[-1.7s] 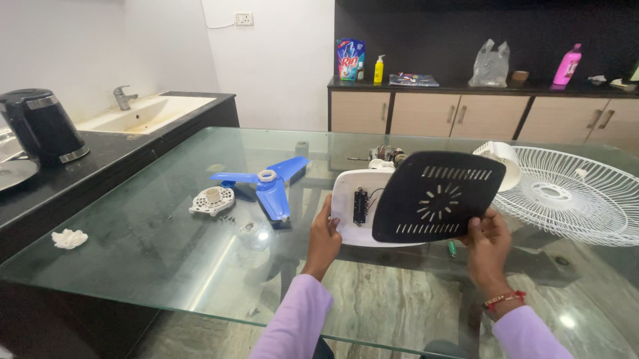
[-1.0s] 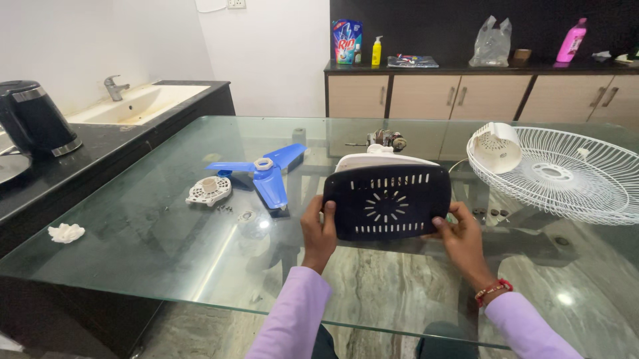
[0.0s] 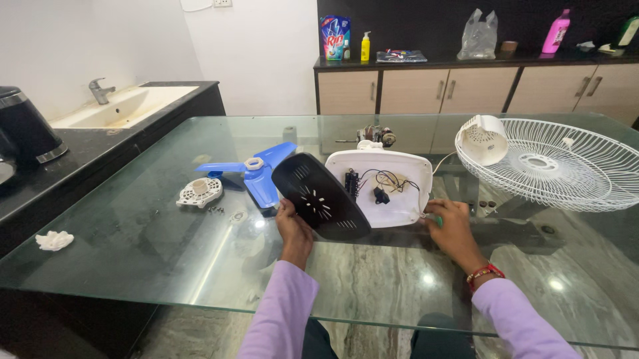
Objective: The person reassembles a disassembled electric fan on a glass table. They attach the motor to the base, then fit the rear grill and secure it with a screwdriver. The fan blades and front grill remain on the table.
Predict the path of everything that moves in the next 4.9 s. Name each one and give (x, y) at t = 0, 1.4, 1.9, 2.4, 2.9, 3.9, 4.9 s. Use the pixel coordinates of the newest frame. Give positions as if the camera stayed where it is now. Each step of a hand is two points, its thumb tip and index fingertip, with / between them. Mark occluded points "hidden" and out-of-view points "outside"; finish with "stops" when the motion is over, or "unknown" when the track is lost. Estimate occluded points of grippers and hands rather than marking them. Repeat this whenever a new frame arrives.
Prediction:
black vented base plate: (318, 199) (332, 200) (347, 195) (359, 197) (371, 194) (379, 194) (378, 194)
white fan base with motor: (381, 182) (381, 182) (381, 182) (381, 182) (381, 182) (376, 148) (370, 147)
left hand: (283, 195)/(291, 203) (288, 191)/(303, 198) (293, 191)/(303, 206) (309, 190)/(315, 197) (321, 189)/(325, 194) (335, 189)/(332, 185) (329, 183)/(320, 172)
right hand: (425, 221)/(424, 212) (436, 200)/(433, 192) (436, 200)/(434, 191) (435, 200)/(434, 193) (434, 202)/(437, 190) (424, 200)/(430, 187) (427, 201)/(431, 191)

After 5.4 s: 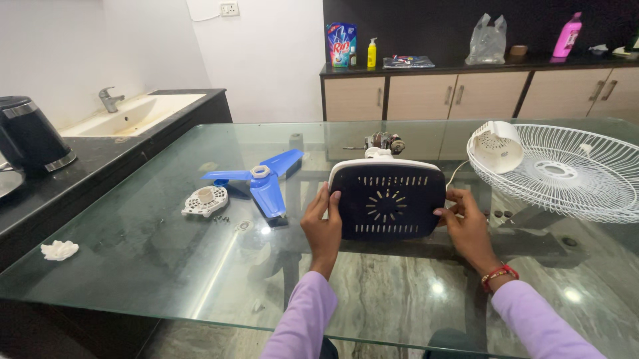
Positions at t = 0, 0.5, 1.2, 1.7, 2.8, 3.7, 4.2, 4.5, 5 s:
left hand: (336, 193)/(326, 181) (335, 194)/(325, 178) (340, 191)/(333, 180) (338, 184)/(334, 186) (371, 230)/(322, 185) (369, 225)/(321, 182) (366, 226)/(320, 181) (365, 225)/(321, 181) (375, 182)/(353, 151)
right hand: (438, 208)/(446, 194) (438, 207)/(445, 190) (436, 206)/(435, 195) (433, 208)/(436, 197) (407, 235)/(432, 187) (418, 222)/(435, 187) (428, 193)/(436, 170) (427, 169)/(419, 166) (428, 170)/(421, 165)

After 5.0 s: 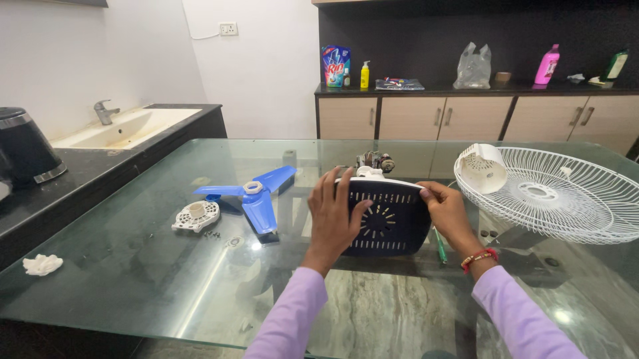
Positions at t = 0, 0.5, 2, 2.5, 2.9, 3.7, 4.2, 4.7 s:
white fan base with motor: (373, 177) (387, 179) (375, 180) stops
left hand: (370, 202)/(349, 171) (397, 185)/(381, 183) (370, 257)/(321, 205) (371, 258)/(336, 204) (378, 253)/(339, 205) (366, 240)/(329, 201) (356, 232)/(322, 200) (399, 240)/(398, 237)
right hand: (421, 190)/(415, 186) (420, 190)/(416, 186) (392, 260)/(444, 202) (389, 259)/(442, 202) (373, 258)/(437, 206) (401, 234)/(437, 197) (417, 223)/(447, 194) (476, 214)/(475, 221)

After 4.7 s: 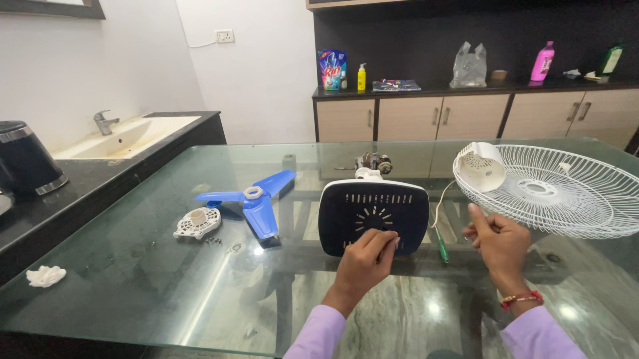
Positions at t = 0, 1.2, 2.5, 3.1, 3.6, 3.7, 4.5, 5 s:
small dark screw: hidden hidden hidden (430, 215) (399, 239) (396, 240) (390, 250) hidden
left hand: (396, 240)/(394, 237) (408, 246)/(404, 247) (398, 240)/(398, 232) (391, 252)/(393, 244) (375, 251)/(366, 264) (379, 251)/(376, 248) (388, 257)/(387, 246) (385, 252)/(383, 241)
right hand: (472, 212)/(472, 219) (474, 235)/(472, 226) (468, 224)/(461, 219) (433, 216)/(429, 206) (403, 244)/(398, 234) (404, 245)/(397, 235) (398, 251)/(389, 239) (449, 219)/(444, 215)

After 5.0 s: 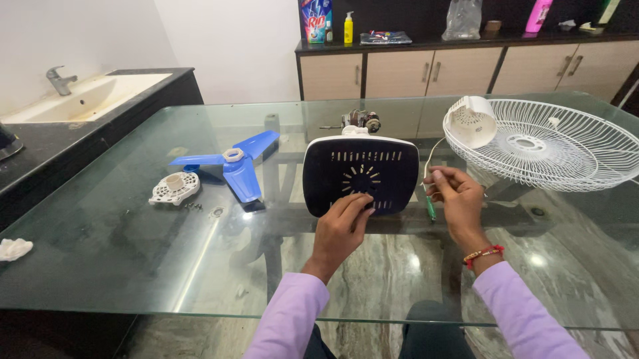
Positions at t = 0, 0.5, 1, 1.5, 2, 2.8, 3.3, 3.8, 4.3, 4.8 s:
small dark screw: hidden hidden hidden hidden hidden hidden hidden (416, 188) (378, 207) hidden
right hand: (436, 175)/(431, 171) (467, 185)/(469, 182) (453, 198)/(458, 195) (454, 196)/(458, 194) (456, 194)/(459, 193) (495, 190)/(497, 190) (503, 195)/(505, 193) (418, 193)/(420, 188) (381, 213)/(380, 204) (472, 167)/(481, 161)

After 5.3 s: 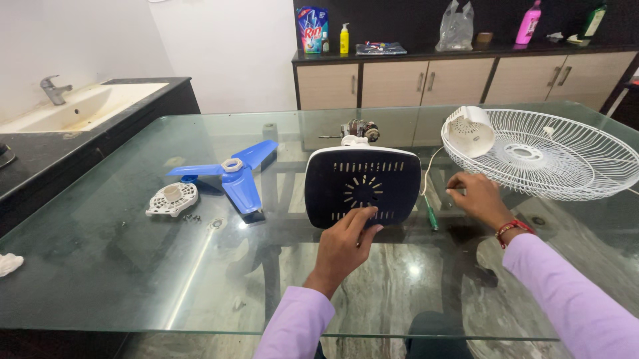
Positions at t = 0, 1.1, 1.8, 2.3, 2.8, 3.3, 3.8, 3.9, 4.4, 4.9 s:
small dark screw: hidden hidden (481, 196) (444, 187) (394, 217) (387, 227) hidden hidden hidden hidden
left hand: (380, 227)/(374, 210) (370, 220)/(370, 211) (363, 216)/(362, 208) (363, 219)/(362, 207) (376, 225)/(376, 207) (380, 231)/(384, 220) (373, 223)/(369, 211) (372, 221)/(367, 211) (365, 218)/(360, 209) (363, 217)/(360, 208)
right hand: (450, 192)/(452, 187) (491, 199)/(489, 189) (482, 197)/(481, 190) (447, 191)/(450, 174) (396, 220)/(395, 195) (389, 228)/(385, 200) (462, 195)/(461, 182) (487, 187)/(487, 178) (484, 206)/(488, 201) (484, 205)/(489, 205)

